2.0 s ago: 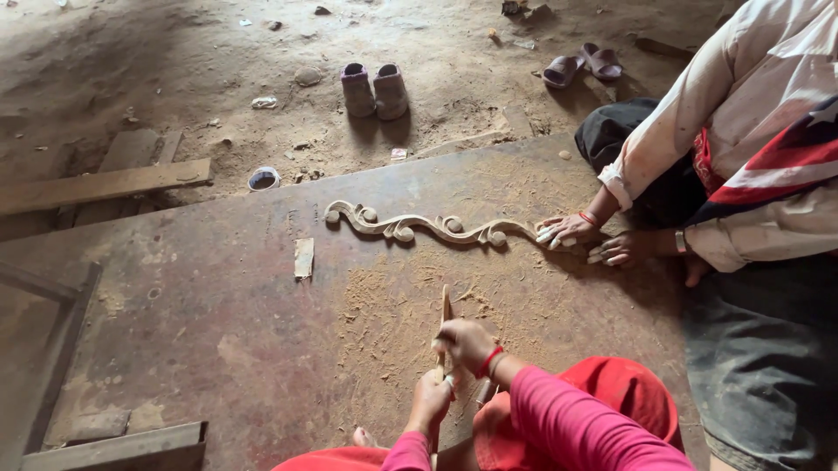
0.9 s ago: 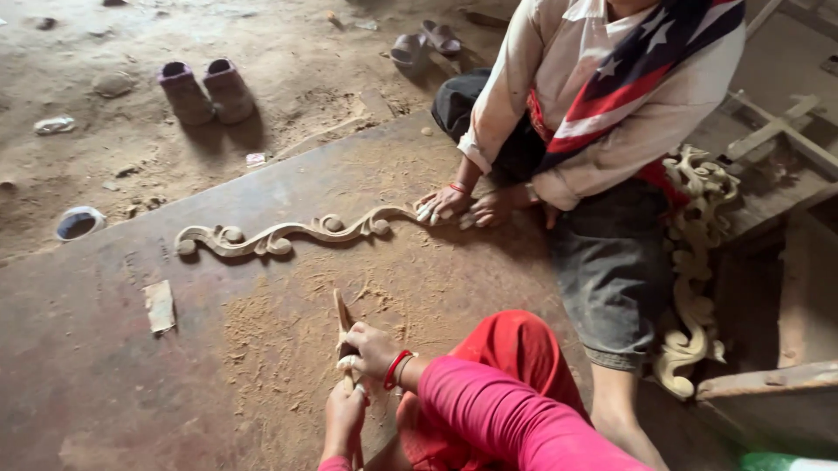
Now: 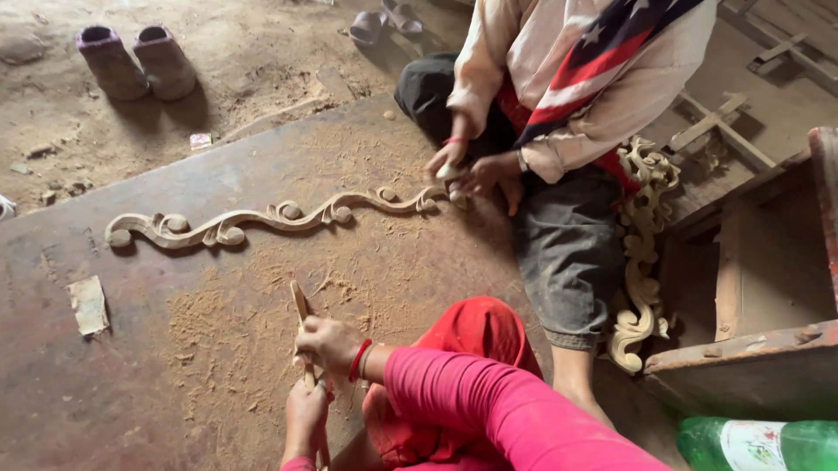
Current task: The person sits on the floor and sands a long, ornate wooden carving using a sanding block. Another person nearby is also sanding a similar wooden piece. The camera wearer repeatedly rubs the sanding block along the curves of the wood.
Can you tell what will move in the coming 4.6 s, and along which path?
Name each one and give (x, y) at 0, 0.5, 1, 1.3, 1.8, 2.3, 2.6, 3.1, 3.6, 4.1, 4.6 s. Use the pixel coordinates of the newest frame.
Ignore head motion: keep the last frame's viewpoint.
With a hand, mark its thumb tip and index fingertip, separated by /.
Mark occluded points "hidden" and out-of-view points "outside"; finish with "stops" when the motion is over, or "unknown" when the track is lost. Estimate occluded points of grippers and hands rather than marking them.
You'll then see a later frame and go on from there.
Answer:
long carved wooden strip: (310, 373) (310, 366) (312, 367) (309, 368) (316, 365) stops
folded dark sandpaper piece: (312, 356) (301, 351) (300, 335) (302, 344) (324, 338) (346, 366) (341, 358) (349, 363) (338, 332) (314, 343) (312, 345)
left hand: (321, 381)/(324, 391) (323, 374)/(325, 376) (322, 376)/(324, 374) (322, 373)/(326, 375) (329, 368)/(328, 372) (341, 374)/(333, 374) (335, 369)/(329, 374) (334, 369)/(331, 373) (342, 377)/(333, 379) (341, 377)/(328, 372) (341, 378)/(329, 371)
right hand: (293, 360)/(298, 352) (295, 351)/(295, 344) (290, 344)/(297, 340) (292, 349)/(294, 344) (307, 328)/(307, 328) (322, 356)/(324, 363) (324, 344)/(329, 347) (313, 356)/(319, 361) (314, 326)/(316, 324) (300, 351)/(304, 339) (298, 345)/(299, 335)

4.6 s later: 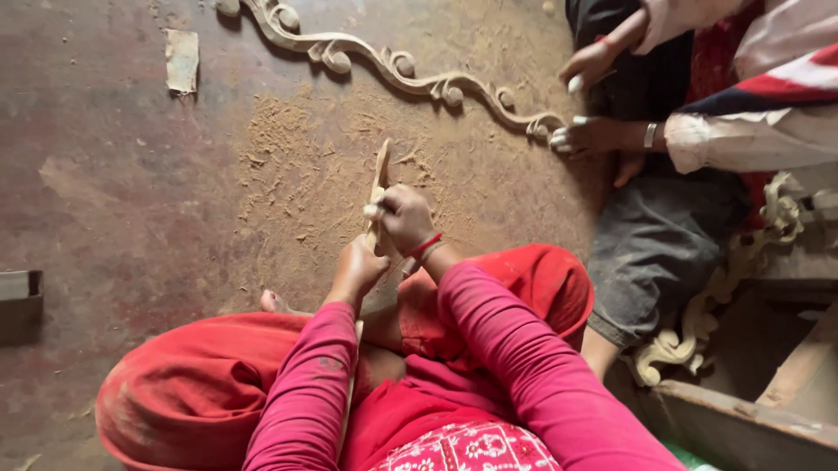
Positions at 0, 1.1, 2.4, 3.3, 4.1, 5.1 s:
folded dark sandpaper piece: (384, 218) (407, 222) (403, 227) (391, 227) (377, 249) (378, 246)
left hand: (386, 262)/(377, 249) (387, 259)/(376, 255) (389, 259)/(380, 253) (381, 249)/(362, 226) (370, 242)/(368, 243) (371, 238)/(370, 233)
right hand: (372, 211)/(377, 203) (397, 197)/(396, 194) (387, 199)/(387, 204) (393, 213)/(385, 195) (365, 234)/(359, 219) (366, 227)/(358, 212)

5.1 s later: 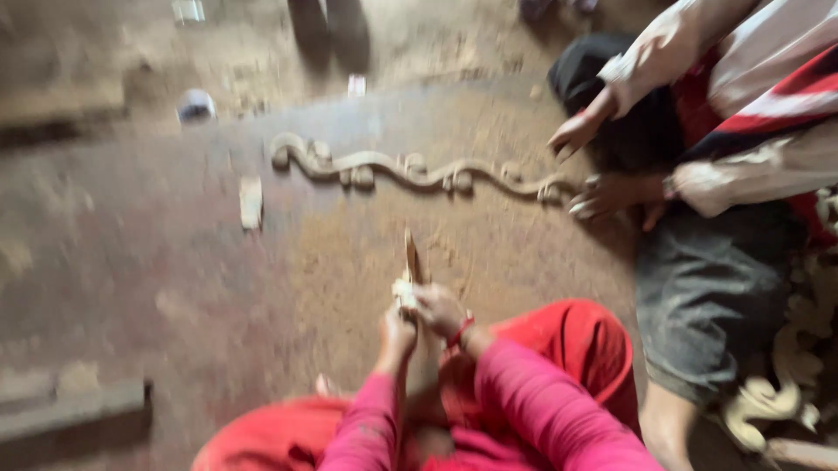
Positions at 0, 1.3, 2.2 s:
long carved wooden strip: (409, 304) (408, 299) (392, 297)
folded dark sandpaper piece: (414, 307) (412, 299) (420, 285)
right hand: (400, 292)/(392, 280) (397, 287)/(389, 278) (424, 282)/(413, 270)

